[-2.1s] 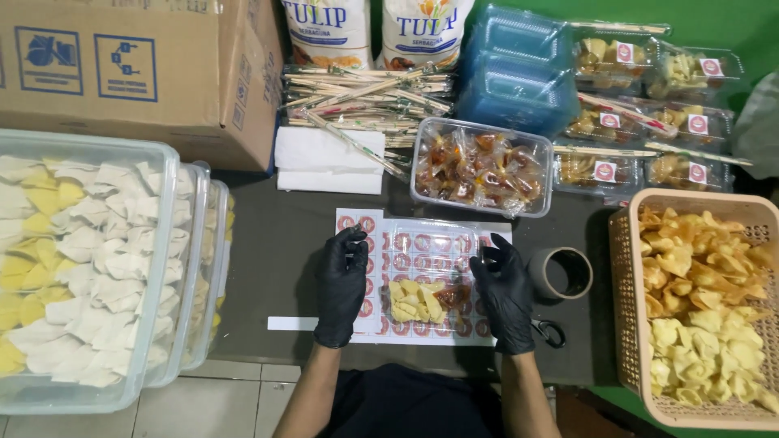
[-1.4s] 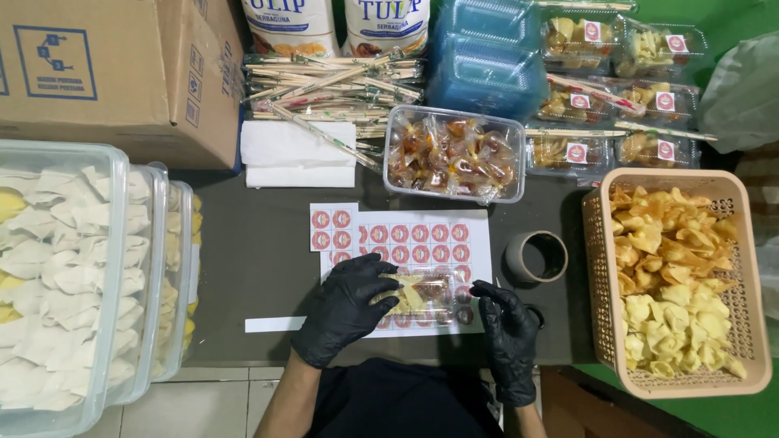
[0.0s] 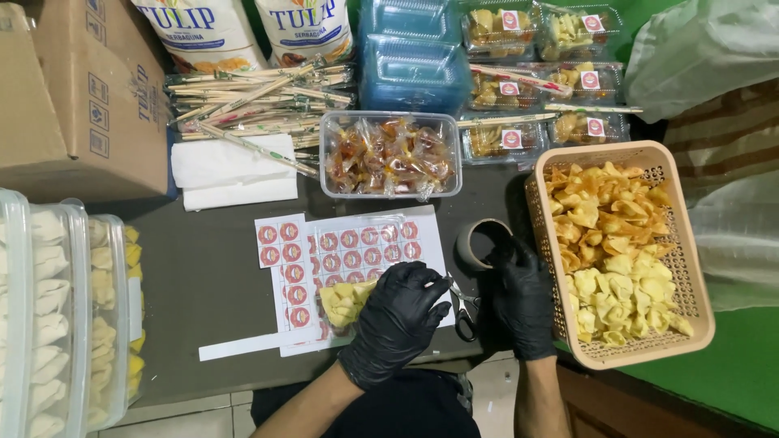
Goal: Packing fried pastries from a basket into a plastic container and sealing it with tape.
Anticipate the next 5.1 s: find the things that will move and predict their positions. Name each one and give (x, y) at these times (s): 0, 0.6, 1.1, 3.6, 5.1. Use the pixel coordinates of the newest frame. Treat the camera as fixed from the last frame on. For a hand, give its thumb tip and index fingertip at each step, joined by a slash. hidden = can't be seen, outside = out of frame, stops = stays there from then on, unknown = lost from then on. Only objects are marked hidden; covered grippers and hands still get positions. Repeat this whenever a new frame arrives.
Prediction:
roll of clear tape: (486, 245) (458, 288) (439, 296) (392, 385) (463, 347)
left hand: (446, 301)/(450, 281) (459, 303)/(449, 263) (443, 302)/(444, 291) (398, 333)/(376, 302) (444, 353)/(439, 314)
right hand: (492, 272)/(491, 254) (470, 308)/(476, 293) (455, 315)/(460, 302) (432, 401)/(419, 398) (479, 341)/(472, 313)

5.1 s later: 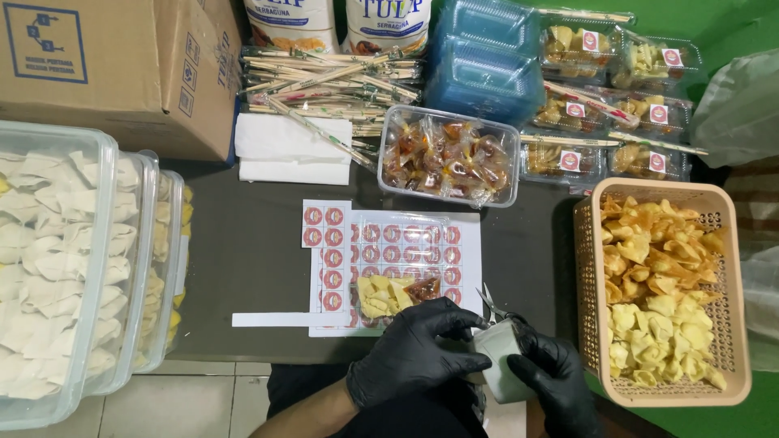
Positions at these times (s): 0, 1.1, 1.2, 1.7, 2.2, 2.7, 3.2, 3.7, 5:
roll of clear tape: (504, 360) (452, 334) (451, 333) (434, 362) (409, 388) (408, 399) stops
black-handled scissors: (493, 310) (493, 310) (493, 310) (493, 310) (493, 310) (493, 310) (495, 317) (510, 320) (470, 359)
left hand: (487, 363)/(485, 324) (449, 293)/(441, 296) (446, 291)/(438, 294) (446, 295)/(438, 298) (423, 298)/(416, 303) (430, 310)/(419, 309) (433, 310)/(424, 307) (437, 319)/(429, 307) (440, 320)/(429, 308)
right hand: (511, 356)/(506, 328) (463, 353)/(458, 338) (456, 354)/(454, 330) (440, 343)/(436, 344) (411, 398)/(409, 373) (454, 378)/(440, 378) (496, 341)/(512, 315) (506, 342)/(512, 322) (486, 392)/(470, 371)

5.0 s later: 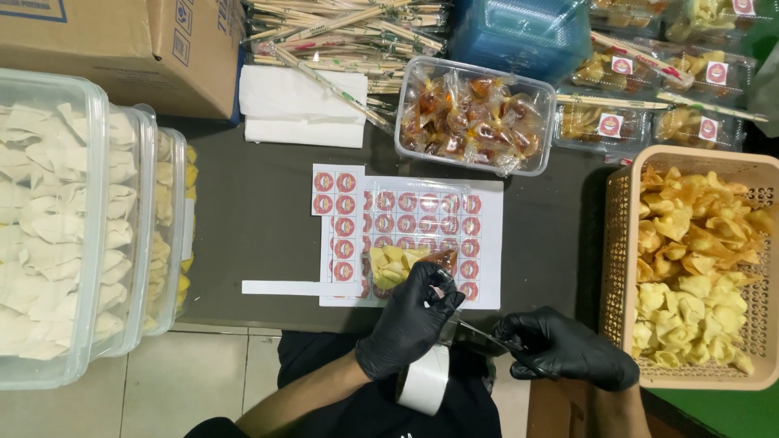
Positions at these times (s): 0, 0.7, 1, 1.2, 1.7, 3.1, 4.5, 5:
roll of clear tape: (424, 378) (425, 380) (425, 381) (426, 381) (426, 380) (513, 304) (535, 289) (535, 289)
black-handled scissors: (493, 339) (488, 341) (490, 341) (489, 345) (499, 346) (527, 324) (496, 352) (495, 346)
cut piece of clear tape: hidden hidden hidden hidden (440, 304) (422, 267) (448, 326) (459, 328)
left hand: (461, 297)/(449, 284) (461, 297)/(447, 288) (462, 299)/(449, 289) (462, 299)/(448, 290) (457, 295)/(445, 288) (432, 278)/(425, 264) (460, 351)/(457, 311) (465, 355)/(464, 312)
right hand: (505, 372)/(489, 349) (497, 372)/(490, 357) (503, 374)/(484, 350) (503, 379)/(488, 354) (464, 377)/(463, 345) (504, 324)/(518, 310) (511, 373)/(526, 354) (516, 381)/(515, 353)

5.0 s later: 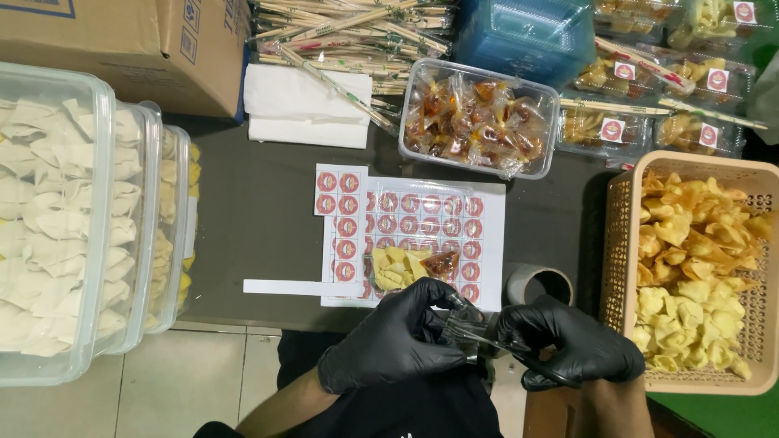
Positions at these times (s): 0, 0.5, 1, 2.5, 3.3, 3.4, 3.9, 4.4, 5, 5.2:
black-handled scissors: (499, 347) (502, 345) (502, 344) (516, 227) (513, 221) stops
cut piece of clear tape: (463, 328) (463, 328) (465, 331) (455, 327) (453, 317) (452, 313) (447, 305) (433, 307) (509, 318) (520, 302)
left hand: (468, 356)/(467, 312) (471, 358)/(469, 312) (469, 355)/(467, 309) (465, 353)/(463, 307) (462, 323)/(451, 290) (463, 321)/(451, 289) (450, 292)/(436, 279) (428, 266)/(423, 273) (403, 268)/(404, 263) (414, 283)/(407, 284)
right hand: (518, 382)/(517, 354) (520, 382)/(517, 354) (527, 383)/(510, 354) (520, 251)/(520, 204) (468, 328)/(457, 303) (460, 324)/(455, 311) (457, 306)/(459, 307) (439, 307)/(442, 302) (501, 317)/(496, 320) (518, 299)/(511, 296)

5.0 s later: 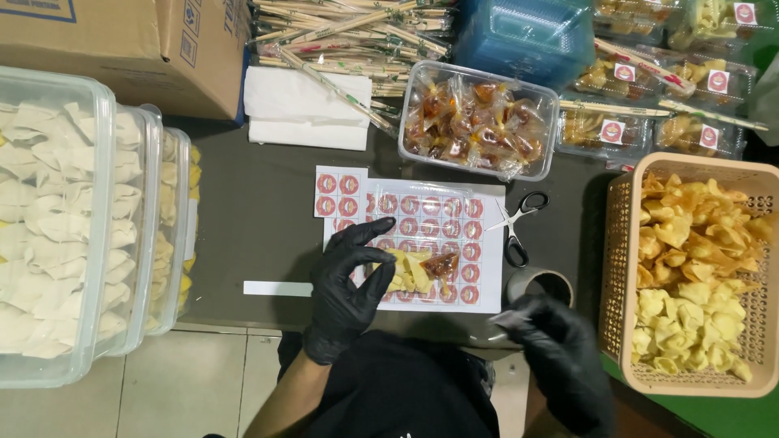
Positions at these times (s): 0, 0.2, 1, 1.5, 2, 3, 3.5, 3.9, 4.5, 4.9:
cut piece of clear tape: (509, 321) (520, 305) (449, 311) (447, 313) (451, 322) (442, 306) (392, 318) (407, 314) (434, 311) (440, 325)
left hand: (403, 271)/(405, 266) (414, 286)/(408, 287) (427, 295)/(440, 293) (431, 302)/(443, 299) (430, 306)/(432, 312) (442, 314)/(411, 316) (440, 322)/(396, 325) (435, 318)/(423, 299) (424, 311)/(422, 313) (416, 317)/(411, 331)
right hand: (501, 320)/(496, 323) (518, 302)/(511, 299) (460, 297)/(463, 307) (454, 303)/(460, 307) (451, 300)/(458, 314) (433, 311)/(439, 313) (482, 283)/(466, 259) (448, 324)/(445, 306) (482, 291)/(442, 284) (453, 301)/(414, 322)

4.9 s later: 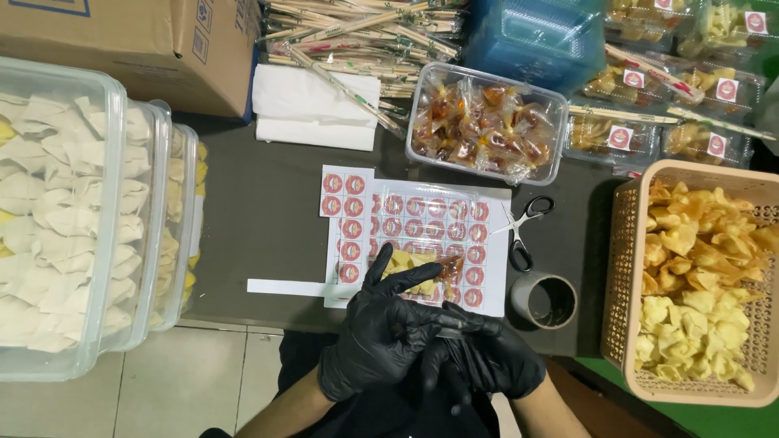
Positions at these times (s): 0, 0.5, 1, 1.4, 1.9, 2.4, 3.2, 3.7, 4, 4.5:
cut piece of clear tape: (448, 326) (445, 324) (446, 322) (436, 329) (433, 327) (423, 320) (394, 320) (435, 325) stops
left hand: (426, 318)/(421, 332) (442, 341)/(469, 346) (448, 341)/(469, 349) (443, 328)/(431, 337) (441, 323)/(433, 322) (440, 316)/(425, 317) (425, 303)/(396, 326) (427, 312)/(399, 340) (429, 315)/(398, 341) (450, 329)/(432, 339)
right hand: (460, 302)/(420, 323) (466, 311)/(437, 298) (464, 329)/(441, 300) (454, 321)/(454, 299) (452, 324)/(446, 290) (444, 326)/(446, 296) (497, 337)/(508, 317) (447, 329)/(452, 310) (450, 339)/(449, 319) (460, 344)/(459, 324)

